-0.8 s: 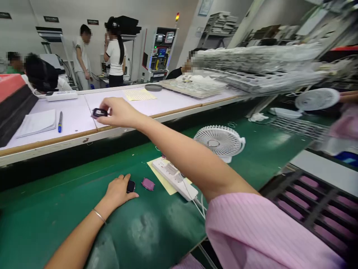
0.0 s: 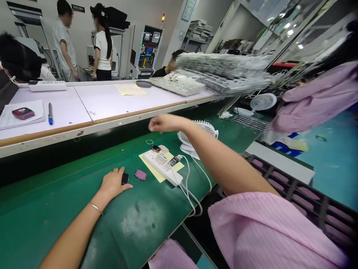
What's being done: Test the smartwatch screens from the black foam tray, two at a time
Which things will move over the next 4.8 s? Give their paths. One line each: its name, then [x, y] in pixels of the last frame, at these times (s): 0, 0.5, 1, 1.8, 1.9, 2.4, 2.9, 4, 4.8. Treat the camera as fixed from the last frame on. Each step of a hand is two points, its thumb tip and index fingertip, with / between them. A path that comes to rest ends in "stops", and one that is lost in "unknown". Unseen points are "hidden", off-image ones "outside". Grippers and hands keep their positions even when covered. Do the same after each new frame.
purple smartwatch: [125, 178] [121, 174] [121, 177] [122, 174] [122, 174] [146, 185] stops
purple smartwatch: [140, 175] [140, 175] [140, 175] [140, 175] [140, 175] [140, 175] [140, 175] [160, 174] [168, 179]
purple smartwatch: [156, 148] [156, 147] [142, 178] [134, 186] [134, 187] [139, 180] [146, 178] [135, 180] [135, 175]
white charging cable: [186, 194] [186, 194] [186, 194] [186, 194] [186, 194] [191, 204] [206, 203] [190, 199] [190, 199]
left hand: [130, 185]/[123, 168] [125, 174]/[124, 171] [125, 181]/[122, 172] [134, 188]/[130, 183] [133, 187]/[130, 182] [139, 181]/[134, 174] [157, 191]/[149, 173] [139, 183]/[134, 175] [136, 177]/[135, 171]
right hand: [147, 130]/[149, 130] [156, 149]/[155, 144] [143, 184]/[136, 173] [193, 186]/[197, 174] [189, 193]/[187, 182] [191, 200]/[190, 204] [215, 206]/[210, 207] [162, 180]/[161, 167] [151, 182]/[147, 180]

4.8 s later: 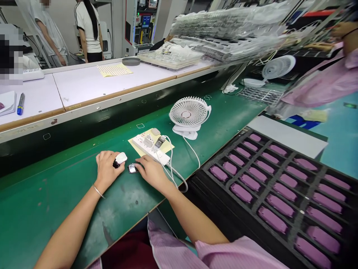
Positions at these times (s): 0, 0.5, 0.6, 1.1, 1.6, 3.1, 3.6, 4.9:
purple smartwatch: [145, 159] [149, 162] [178, 149] [167, 136] [162, 143] stops
purple smartwatch: [120, 158] [115, 165] [114, 166] [113, 164] [114, 163] stops
silver-white smartwatch: [155, 132] [155, 132] [155, 132] [155, 132] [156, 131] [188, 118] [154, 168] [152, 167]
left hand: [122, 161]/[121, 155] [125, 168]/[115, 158] [119, 168]/[111, 162] [114, 165]/[112, 162] [115, 163]/[113, 159] [116, 163]/[115, 160] [116, 164]/[114, 160] [118, 165]/[116, 159]
right hand: [136, 164]/[133, 163] [149, 158]/[149, 159] [173, 147]/[171, 146] [166, 136]/[163, 138] [156, 133]/[157, 130] [189, 118]/[179, 117] [158, 166]/[148, 164] [157, 165]/[146, 163]

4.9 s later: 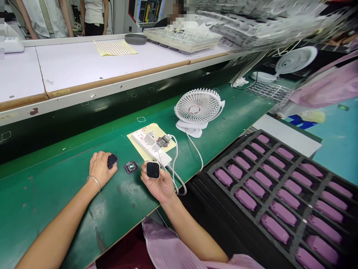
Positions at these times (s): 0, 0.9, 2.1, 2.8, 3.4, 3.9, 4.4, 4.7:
silver-white smartwatch: [153, 170] [151, 170] [151, 170] [126, 150] [129, 152] stops
right hand: [159, 168]/[146, 164] [158, 168]/[145, 164] [156, 169]/[145, 164] [126, 154]/[123, 145] [174, 132]/[173, 128] [160, 145]/[163, 145] [165, 138]/[165, 141] [174, 136]/[172, 137]

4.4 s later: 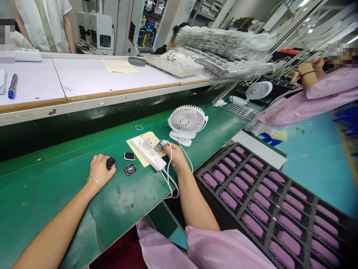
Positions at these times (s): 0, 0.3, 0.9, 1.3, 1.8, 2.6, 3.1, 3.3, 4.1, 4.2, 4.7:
purple smartwatch: [111, 162] [110, 162] [111, 162] [110, 162] [125, 139] [156, 126] [155, 137] [156, 140] stops
silver-white smartwatch: [129, 156] [129, 156] [129, 156] [129, 156] [129, 156] [129, 156] [129, 156] [129, 156] [150, 129] [152, 128] [150, 126]
white charging cable: [166, 180] [166, 180] [166, 180] [166, 180] [166, 180] [166, 180] [166, 180] [166, 180] [171, 188] [171, 188] [167, 192]
left hand: [112, 164]/[110, 160] [112, 164]/[111, 160] [112, 163]/[111, 161] [112, 163]/[111, 160] [124, 143]/[123, 139] [154, 126]/[153, 133] [155, 135]/[151, 137] [144, 129]/[142, 134] [151, 132]/[149, 129] [154, 131]/[151, 132] [153, 128]/[149, 128]
right hand: [161, 144]/[161, 147] [169, 142]/[167, 144] [167, 144]/[165, 147] [165, 144]/[163, 147] [161, 147]/[162, 145] [161, 145]/[163, 142] [159, 145]/[164, 140] [175, 146]/[176, 142] [175, 191]/[174, 189] [174, 192]/[173, 191] [168, 199]/[165, 197]

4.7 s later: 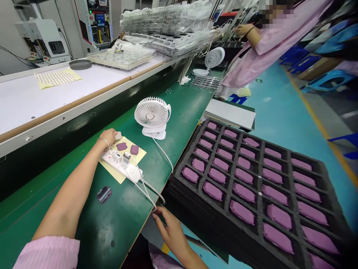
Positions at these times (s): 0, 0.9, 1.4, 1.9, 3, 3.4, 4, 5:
purple smartwatch: [104, 194] [100, 193] [49, 248] [21, 236] [32, 231] [33, 231] [34, 231] [36, 228]
silver-white smartwatch: [117, 135] [122, 145] stops
white charging cable: [153, 204] [129, 214] [100, 225] stops
left hand: [121, 136]/[118, 137] [103, 202]/[101, 193] [30, 252]/[39, 233] [15, 244]/[14, 226] [19, 244]/[17, 225] [21, 243]/[18, 225] [23, 243]/[21, 224] [23, 241]/[23, 222]

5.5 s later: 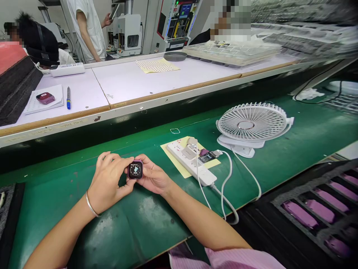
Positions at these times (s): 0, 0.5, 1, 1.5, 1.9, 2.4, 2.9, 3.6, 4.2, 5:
purple smartwatch: [135, 170] [135, 169] [129, 160] [130, 160] [130, 161] [131, 162] [131, 162] [133, 162] [133, 162] [130, 161]
left hand: [130, 173]/[134, 161] [130, 173]/[134, 160] [124, 164]/[127, 154] [126, 165]/[128, 154] [126, 165]/[128, 154] [126, 166]/[130, 155] stops
right hand: [142, 170]/[135, 160] [142, 170]/[136, 160] [132, 164]/[128, 152] [131, 165]/[129, 153] [131, 166]/[129, 154] [131, 163]/[130, 155] [132, 166]/[130, 155] [134, 157]/[132, 157] [131, 166]/[133, 157] [136, 163]/[129, 153]

